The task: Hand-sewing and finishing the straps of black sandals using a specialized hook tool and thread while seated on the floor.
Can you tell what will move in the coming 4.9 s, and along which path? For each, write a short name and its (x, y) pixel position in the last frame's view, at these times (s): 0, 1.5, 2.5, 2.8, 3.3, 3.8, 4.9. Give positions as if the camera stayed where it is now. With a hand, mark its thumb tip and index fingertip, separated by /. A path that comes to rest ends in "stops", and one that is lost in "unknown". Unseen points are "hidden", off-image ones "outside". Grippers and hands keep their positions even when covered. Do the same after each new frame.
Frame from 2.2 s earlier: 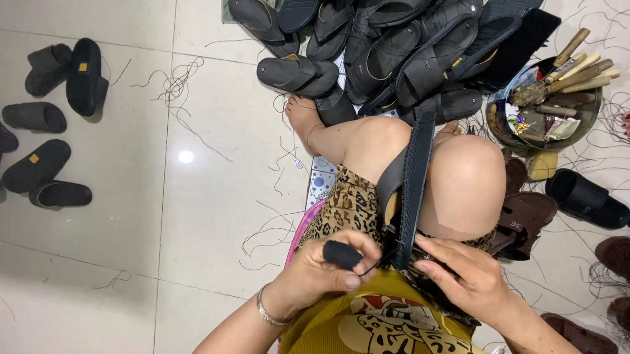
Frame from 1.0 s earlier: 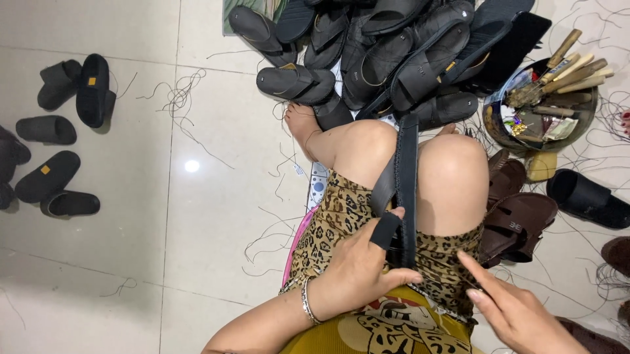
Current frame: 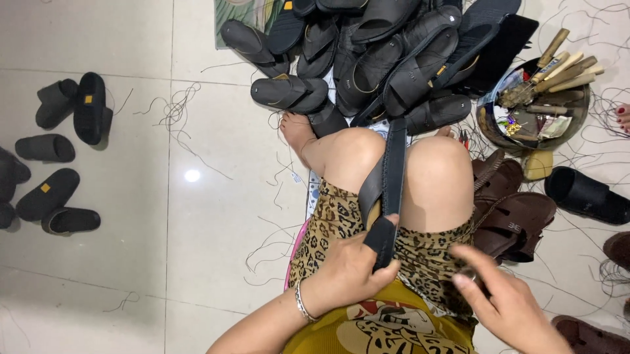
black thong sandal: (388, 192) (391, 182) (384, 170) (387, 169) (385, 177) stops
sewing hook tool: (471, 277) (477, 273) (461, 271) (456, 241) (453, 268) (452, 285) (496, 227)
black sewing thread: (433, 275) (463, 258) (485, 224) (424, 214) (439, 241) hidden (469, 192)
left hand: (391, 259)/(391, 216) (405, 255)/(391, 225) (415, 247)/(410, 244) (401, 217)/(406, 206) (409, 250)/(382, 197) (390, 232)/(385, 185) (382, 241)/(374, 229)
right hand: (461, 279)/(458, 248) (471, 270)/(449, 250) (459, 249)/(440, 246) (430, 245)/(426, 216) (447, 248)/(437, 245) (428, 283)/(423, 290) (496, 182)/(487, 171)

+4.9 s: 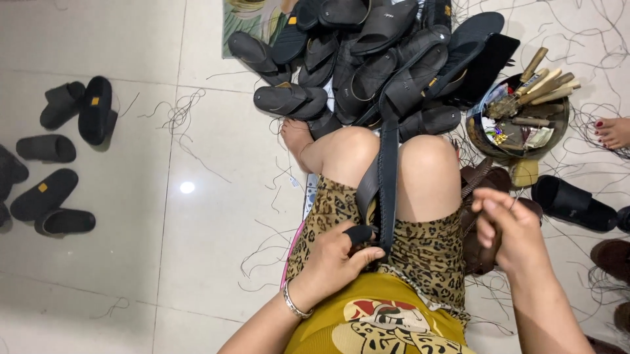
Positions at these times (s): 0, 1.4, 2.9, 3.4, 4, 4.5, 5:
black thong sandal: (382, 189) (356, 199) (395, 181) (394, 179) (393, 181) (391, 181) (395, 187)
sewing hook tool: (489, 246) (464, 217) (460, 246) hidden hidden hidden hidden
red thread snips: hidden (458, 181) (434, 234) (427, 239) (420, 240) (417, 237) (431, 240)
left hand: (380, 254)/(372, 242) (354, 240)/(341, 250) (394, 236)/(396, 227) (395, 232)/(386, 243) (393, 238)/(382, 249) (387, 237)/(383, 246) (399, 231)/(381, 246)
right hand: (488, 202)/(479, 192) (457, 188)/(455, 179) (429, 238)/(435, 217) (420, 234)/(426, 218) (416, 237)/(423, 222) (408, 239)/(416, 221) (418, 236)/(418, 232)

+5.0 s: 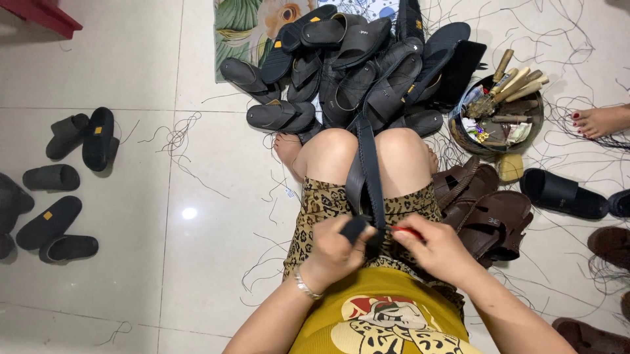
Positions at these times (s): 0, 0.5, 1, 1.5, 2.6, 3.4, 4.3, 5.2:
black thong sandal: (367, 185) (367, 180) (362, 172) (366, 181) (365, 175) (386, 208) (377, 209) (388, 210)
sewing hook tool: hidden hidden hidden hidden hidden hidden (434, 232) (441, 218)
red thread snips: (407, 233) (414, 220) (517, 302) (424, 225) (492, 174) (433, 148) stops
black sewing thread: hidden hidden hidden hidden hidden (381, 136) (387, 139) (226, 208)
left hand: (374, 225)/(359, 242) (391, 246)/(359, 202) (378, 229)/(363, 186) (384, 238)/(369, 194) (355, 180)/(350, 183) (404, 192)/(383, 199) (385, 193)/(365, 207) (104, 209)/(100, 213)
right hand: (399, 236)/(399, 232) (402, 225)/(399, 221) (496, 314)/(494, 323) (408, 227)/(402, 232) (480, 175)/(475, 168) (415, 198)/(423, 197) (412, 236)/(404, 237) (399, 192)/(412, 154)

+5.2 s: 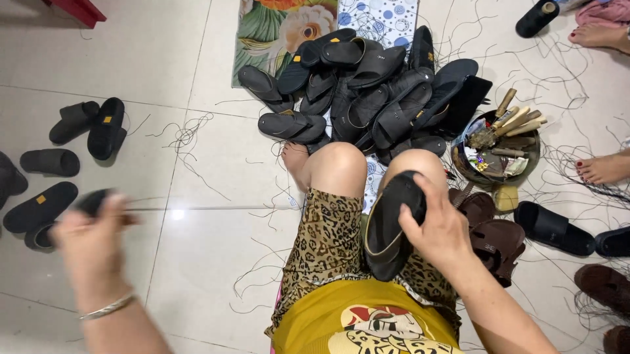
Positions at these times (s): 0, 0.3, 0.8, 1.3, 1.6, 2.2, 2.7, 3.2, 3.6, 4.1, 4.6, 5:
black thong sandal: (394, 226) (386, 239) (387, 242) (389, 240) (386, 236) (390, 237) (393, 232) (387, 239) (388, 235) (392, 240) (383, 225) (383, 225)
sewing hook tool: (443, 239) (445, 236) (433, 245) (435, 242) (406, 230) (413, 236) (464, 252) (486, 272) (470, 262) (433, 260) (431, 255) (429, 251)
black sewing thread: (236, 208) (267, 227) hidden hidden hidden (389, 220) (420, 231) (432, 234) (425, 227) (415, 233) (425, 229) (352, 186)
left hand: (121, 197)/(116, 200) (176, 204)/(152, 213) (391, 254)/(388, 201) (397, 245)/(384, 218) (395, 245)/(388, 195) (381, 235)/(387, 230) (399, 246)/(377, 247) (388, 214)/(379, 224) (381, 211)/(379, 215) (385, 212)/(381, 222) (357, 233)/(357, 233) (327, 161)/(346, 162)
right hand: (406, 211)/(422, 176) (421, 236)/(430, 201) (427, 259)/(411, 235) (442, 258)/(417, 228) (406, 233)/(406, 223) (411, 242)/(412, 221) (445, 256)/(434, 247) (469, 257)/(467, 247) (466, 236)/(455, 239) (429, 242)/(433, 257) (556, 210)/(559, 213) (416, 253)/(410, 236)

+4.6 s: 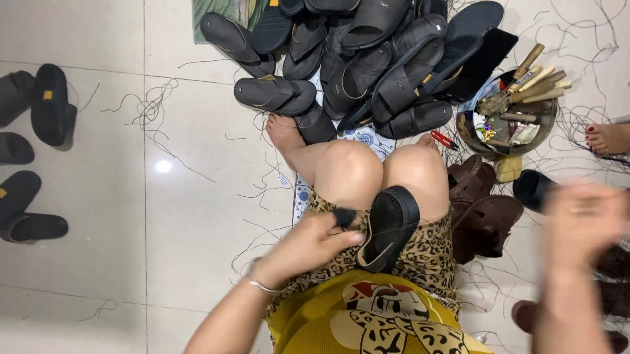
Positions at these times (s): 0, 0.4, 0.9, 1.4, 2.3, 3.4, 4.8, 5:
sewing hook tool: (438, 247) (435, 240) (458, 245) (448, 239) (420, 226) (463, 279) (480, 238) (485, 228)
black sewing thread: (433, 220) (353, 191) (424, 220) (303, 208) (323, 198) (423, 241) (334, 191) (373, 181)
left hand: (358, 238)/(357, 230) (322, 177)/(347, 176) (396, 222)/(380, 184) (224, 183)/(214, 178) (399, 244)/(399, 198) (372, 217)/(363, 231) (434, 266)/(424, 230) (245, 178)/(256, 186)
right hand: (579, 185)/(582, 189) (421, 243)/(414, 221) (455, 214)/(448, 246) (453, 256)/(428, 227) (417, 235)/(417, 216) (452, 258)/(449, 280) (450, 237)/(438, 240) (474, 241)/(461, 193)

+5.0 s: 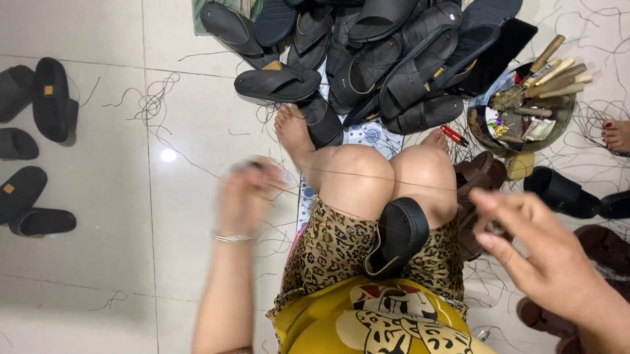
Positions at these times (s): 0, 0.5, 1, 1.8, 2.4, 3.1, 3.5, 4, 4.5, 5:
sewing hook tool: (497, 231) (461, 238) (434, 231) (543, 253) (468, 235) (458, 245) (452, 250) (462, 244) (454, 241) (460, 234)
black sewing thread: (379, 180) hidden hidden (460, 233) (431, 226) (400, 233) (380, 209) (433, 229) (320, 212) (331, 206)
left hand: (246, 174)/(258, 183) (405, 255)/(385, 221) (412, 245)/(397, 225) (392, 218)/(389, 219) (390, 243)/(403, 225) (349, 240)/(349, 250) (297, 173)/(317, 173) (403, 221)/(368, 208) (252, 181)/(241, 182) (420, 256)/(416, 197)
right hand: (484, 244)/(473, 194) (475, 259)/(436, 228) (431, 234)/(431, 220) (530, 266)/(507, 229) (456, 218)/(455, 217) (568, 187)/(579, 181) (436, 256)/(429, 251) (467, 229)/(461, 251) (473, 256)/(433, 234) (486, 256)/(445, 224)

